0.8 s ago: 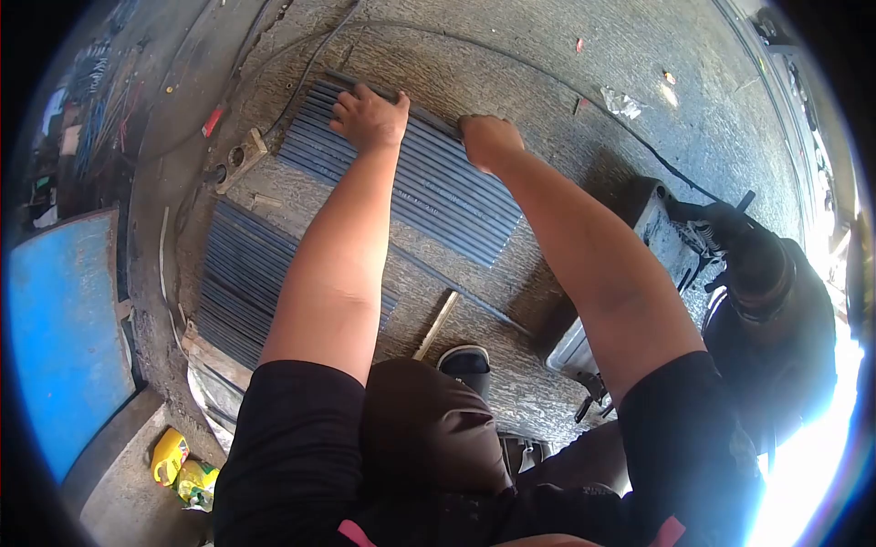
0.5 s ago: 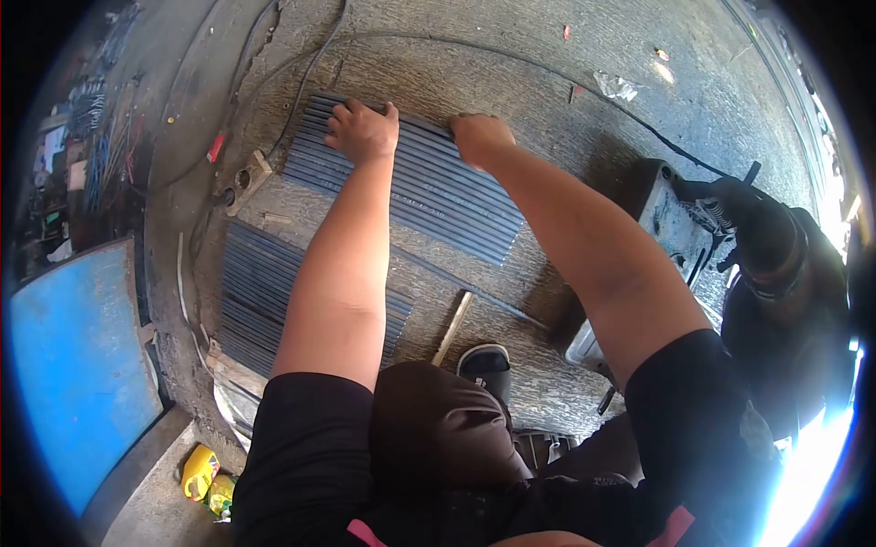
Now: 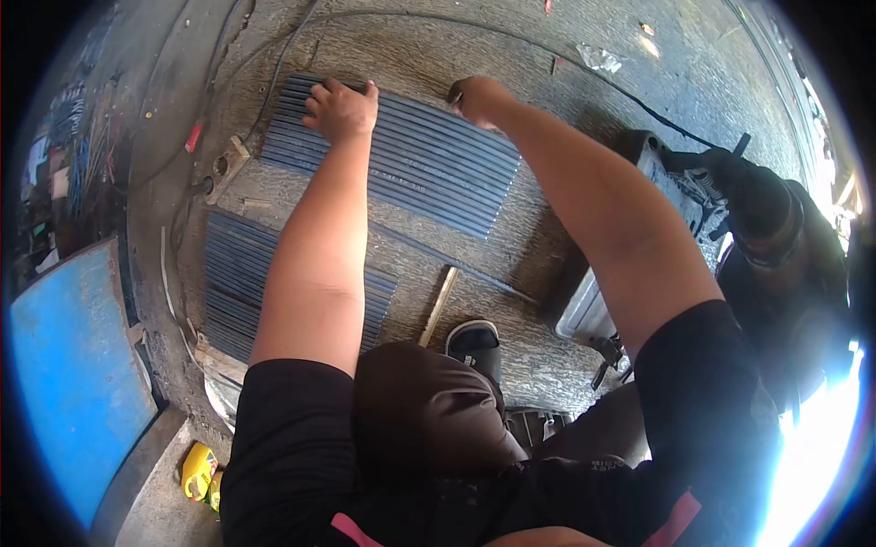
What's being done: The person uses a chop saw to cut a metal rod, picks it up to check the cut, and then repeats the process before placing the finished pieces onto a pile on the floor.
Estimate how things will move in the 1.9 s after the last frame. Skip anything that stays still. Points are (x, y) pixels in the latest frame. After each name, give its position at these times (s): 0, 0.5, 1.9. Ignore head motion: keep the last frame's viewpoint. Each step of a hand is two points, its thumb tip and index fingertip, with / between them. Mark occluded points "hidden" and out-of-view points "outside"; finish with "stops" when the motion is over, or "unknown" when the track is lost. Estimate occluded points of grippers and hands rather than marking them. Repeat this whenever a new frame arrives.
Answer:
long metal rod: (422, 248) (422, 248) (446, 264)
left hand: (371, 84)/(330, 85) (368, 85)/(329, 85) (407, 251)/(423, 206)
right hand: (463, 108)/(453, 99) (481, 129)/(478, 115) (476, 286)/(471, 245)

